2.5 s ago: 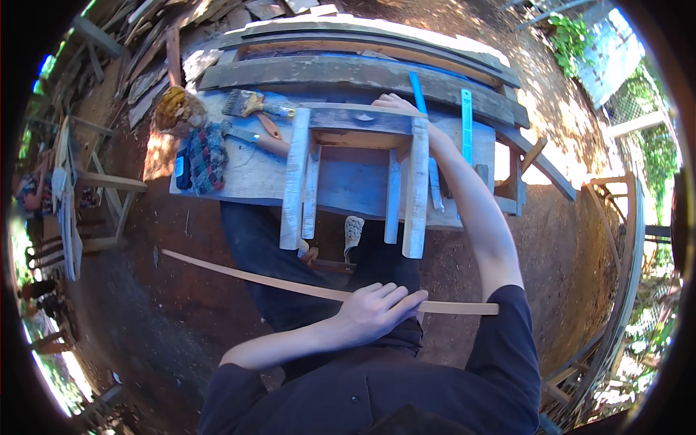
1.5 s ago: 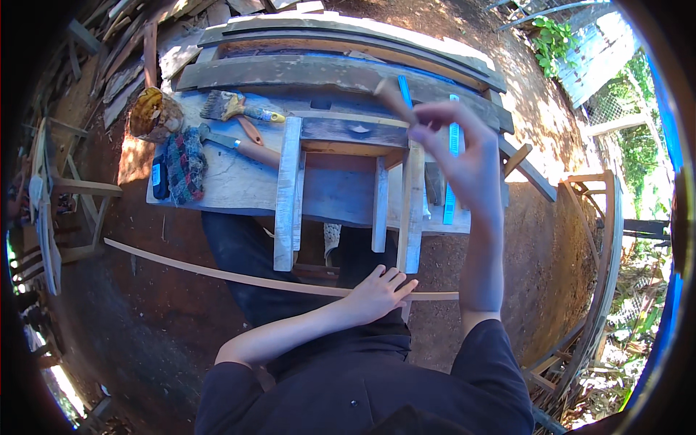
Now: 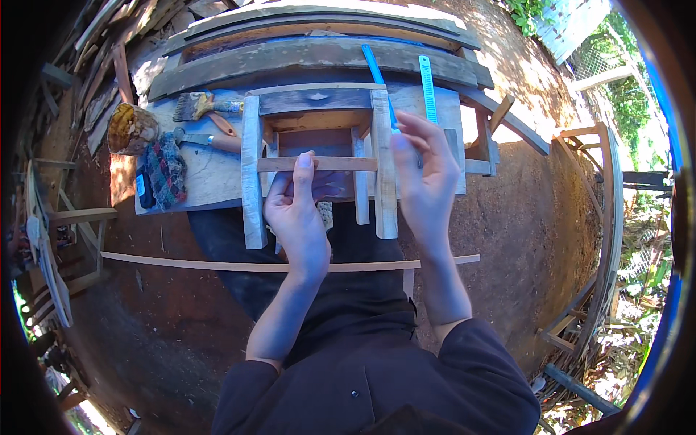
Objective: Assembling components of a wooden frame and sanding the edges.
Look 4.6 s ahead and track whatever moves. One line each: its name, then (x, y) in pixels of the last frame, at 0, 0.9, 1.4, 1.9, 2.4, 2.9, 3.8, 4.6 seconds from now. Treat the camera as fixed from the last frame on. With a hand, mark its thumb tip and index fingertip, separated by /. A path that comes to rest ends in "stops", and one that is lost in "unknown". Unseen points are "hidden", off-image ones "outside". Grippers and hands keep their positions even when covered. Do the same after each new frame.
small wooden stool frame: (319, 139) (318, 140) (320, 144) (316, 140) (316, 140) (316, 140) (320, 116) (323, 125)
short wooden slat: (318, 164) (319, 164) (318, 163) (299, 157) (312, 160) (317, 163) (321, 197) (318, 150)
left hand: (300, 160)/(310, 156) (303, 160)/(313, 158) (299, 160)/(312, 158) (292, 163)/(301, 157) (291, 157)/(307, 154) (307, 157)/(322, 153) (312, 195)/(329, 183) (299, 145)/(319, 148)
right hand: (384, 143)/(385, 124) (392, 150)/(378, 142) (379, 151)/(392, 123) (316, 216)/(333, 184) (411, 198)/(422, 184) (362, 189)/(406, 137) (379, 135)/(390, 99) (395, 166)/(396, 134)

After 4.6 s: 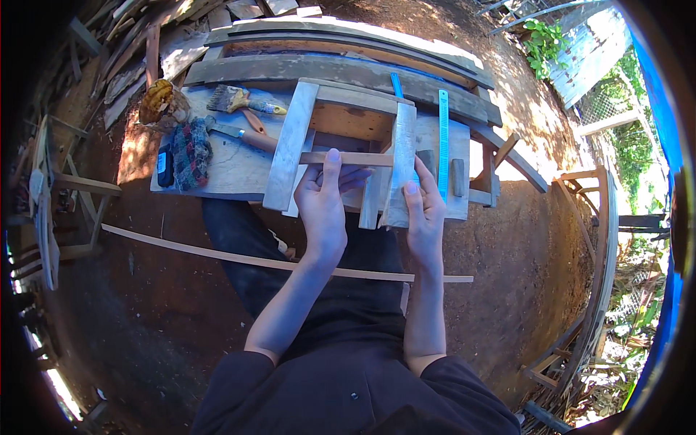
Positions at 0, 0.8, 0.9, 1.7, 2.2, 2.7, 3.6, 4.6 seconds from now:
short wooden slat: (346, 159) (319, 193) (317, 197) (345, 162) (356, 156) (358, 151) (356, 154) (357, 141)
left hand: (331, 151)/(347, 157) (320, 199)/(322, 191) (325, 196)/(335, 193) (338, 153)/(350, 159) (349, 145)/(357, 154) (349, 141)/(359, 150) (349, 144)/(359, 152) (352, 130)/(362, 140)
right hand: (411, 183)/(414, 156) (272, 171)/(316, 123) (302, 157)/(340, 115) (409, 181)/(418, 143) (407, 184)/(415, 154) (406, 172)/(416, 153) (418, 169)/(415, 154) (419, 167)/(413, 152)

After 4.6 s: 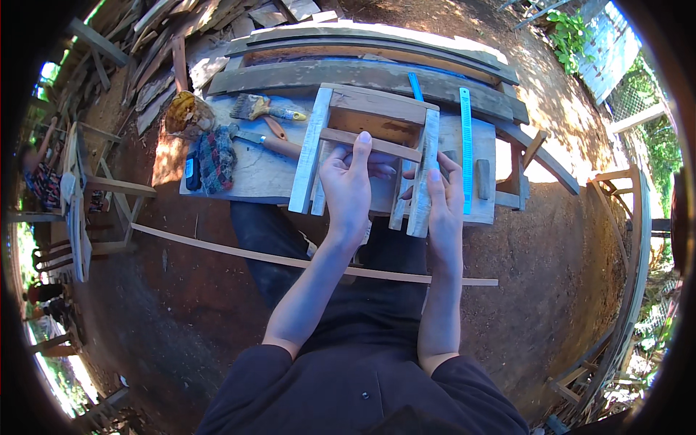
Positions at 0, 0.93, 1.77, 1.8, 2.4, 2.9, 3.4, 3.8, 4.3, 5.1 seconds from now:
small wooden stool frame: (370, 139) (373, 140) (392, 125) (397, 124) (367, 118) (350, 121) (365, 124) stops
short wooden slat: (371, 144) (337, 252) (283, 224) (289, 216) (321, 192) (410, 198) (372, 218) (361, 174) (361, 167) (279, 94)
left hand: (364, 133)/(377, 142) (331, 248)/(339, 241) (270, 215)/(289, 211) (270, 207)/(292, 202) (292, 177)/(326, 184) (410, 194)/(418, 184) (373, 214)/(385, 214) (362, 154)/(364, 148) (357, 164)/(358, 146) (247, 104)/(229, 99)
right hand: (436, 169)/(432, 153) (449, 181)/(458, 165) (449, 124)/(435, 110) (458, 130)/(447, 112) (415, 180)/(393, 158) (391, 171)/(392, 160) (448, 170)/(440, 162) (465, 184)/(456, 177) (455, 196)/(442, 198) (468, 208)/(467, 197)

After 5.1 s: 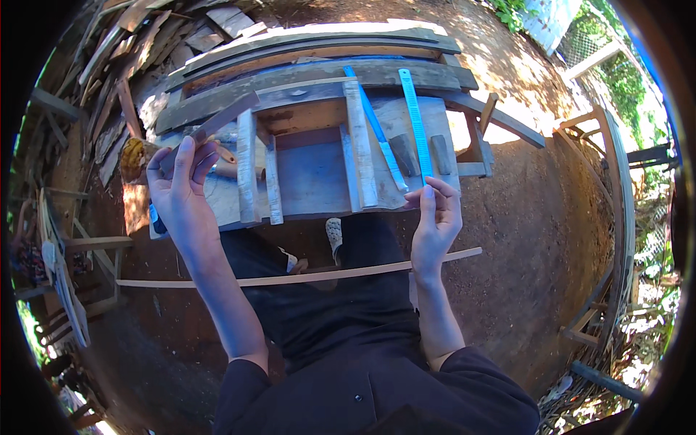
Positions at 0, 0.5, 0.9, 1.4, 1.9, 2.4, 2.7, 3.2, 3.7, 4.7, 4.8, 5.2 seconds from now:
small wooden stool frame: (304, 130) (304, 130) (304, 130) (304, 130) (304, 130) (304, 130) (304, 130) (310, 131) (307, 128) (311, 154) (313, 140) (310, 147)
short wooden slat: (213, 124) (296, 95) (294, 97) (222, 129) (244, 118) (255, 122) (257, 122) stops
left hand: (185, 142)/(169, 140) (287, 95)/(270, 87) (278, 109)/(267, 96) (221, 136)/(211, 133) (241, 120)/(237, 113) (255, 128)/(255, 121) (245, 117)/(242, 107) (277, 191)/(268, 193) (280, 203)/(252, 179) (240, 133)/(259, 135) (243, 100)/(260, 108) (245, 94)/(253, 98)
right hand: (427, 189)/(425, 179) (438, 192)/(435, 184) (430, 193)/(426, 185) (382, 210)/(379, 210) (347, 235)/(350, 230) (355, 237)/(356, 230) (369, 229)/(369, 230) (371, 176)/(378, 173) (369, 193)/(378, 176) (362, 141)/(360, 134) (368, 110)/(353, 116) (368, 99)/(351, 102)

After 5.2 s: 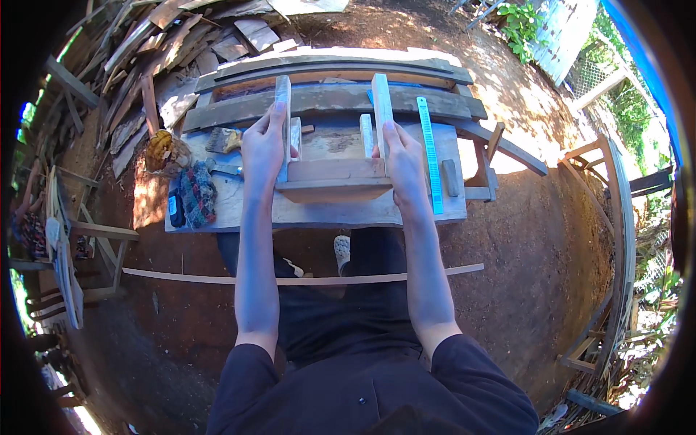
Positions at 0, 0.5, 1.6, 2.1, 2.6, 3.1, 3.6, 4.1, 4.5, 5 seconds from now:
small wooden stool frame: (335, 158) (334, 177) (336, 178) (334, 177) (339, 174) (339, 173) (340, 172) (340, 172) (336, 164) (338, 195)
left hand: (281, 103)/(285, 108) (280, 126)/(275, 127) (367, 174)/(351, 187) (284, 190)/(271, 165) (288, 185)/(280, 160) (288, 183)/(281, 159) (290, 199)/(268, 177) (334, 248)/(317, 237) (305, 199)/(295, 185) (289, 207)/(284, 192)
right hand: (390, 120)/(374, 122) (391, 141)/(385, 132) (375, 108)/(377, 85) (373, 107)/(371, 96) (313, 216)/(337, 179) (343, 191)/(344, 170) (377, 151)/(370, 140) (429, 214)/(428, 206) (372, 195)/(379, 179) (397, 192)/(401, 174)

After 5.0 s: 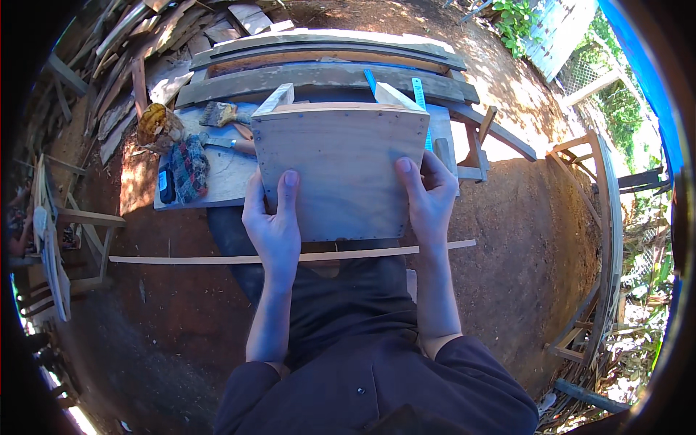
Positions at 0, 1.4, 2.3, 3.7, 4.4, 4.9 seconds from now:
small wooden stool frame: (339, 161) (352, 142) (341, 142) stops
long thin wooden strip: (301, 258) (301, 258) (301, 258) (302, 261) (317, 252) (328, 231)
left hand: (288, 173)/(282, 161) (304, 176)/(279, 146) (303, 182)/(295, 161) (372, 266)/(370, 254) (335, 261)/(340, 244) (312, 268)/(316, 248)
right hand: (397, 160)/(400, 146) (387, 181)/(395, 159) (374, 180)/(386, 154) (392, 203)/(401, 191) (382, 232)/(394, 217) (320, 251)/(319, 240)

